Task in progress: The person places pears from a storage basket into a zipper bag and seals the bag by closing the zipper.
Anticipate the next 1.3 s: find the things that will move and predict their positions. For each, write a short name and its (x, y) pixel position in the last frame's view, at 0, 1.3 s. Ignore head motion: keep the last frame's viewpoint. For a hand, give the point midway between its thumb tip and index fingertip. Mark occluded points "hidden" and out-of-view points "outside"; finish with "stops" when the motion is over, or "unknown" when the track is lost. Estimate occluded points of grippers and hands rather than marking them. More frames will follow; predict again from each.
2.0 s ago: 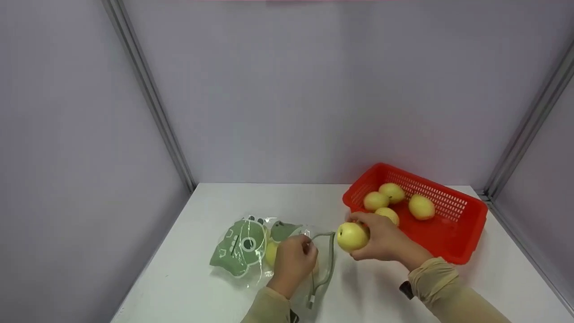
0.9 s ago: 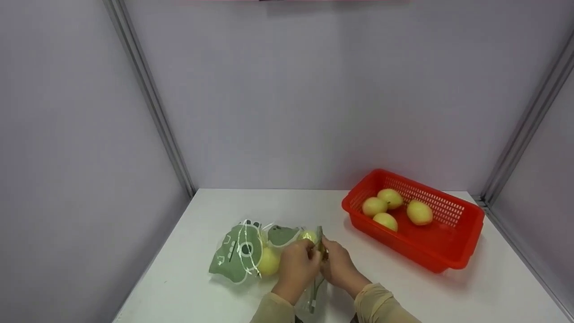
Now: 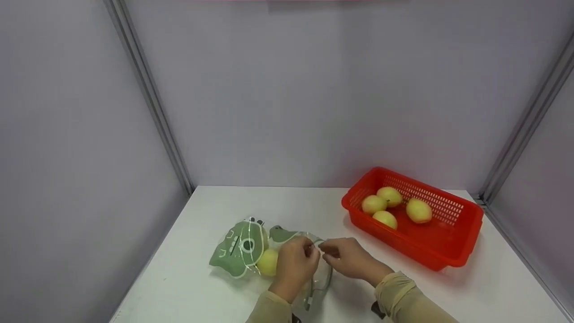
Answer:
right hand: (318, 252) (372, 208)

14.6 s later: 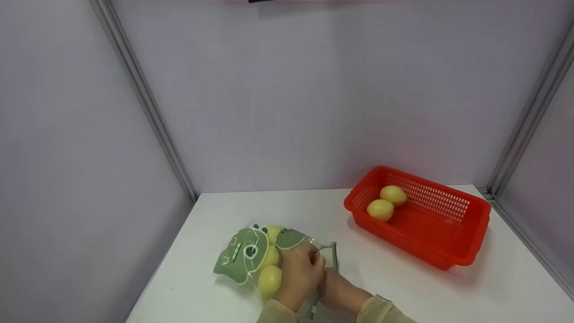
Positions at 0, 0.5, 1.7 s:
right hand: (309, 282) (320, 263) (371, 205)

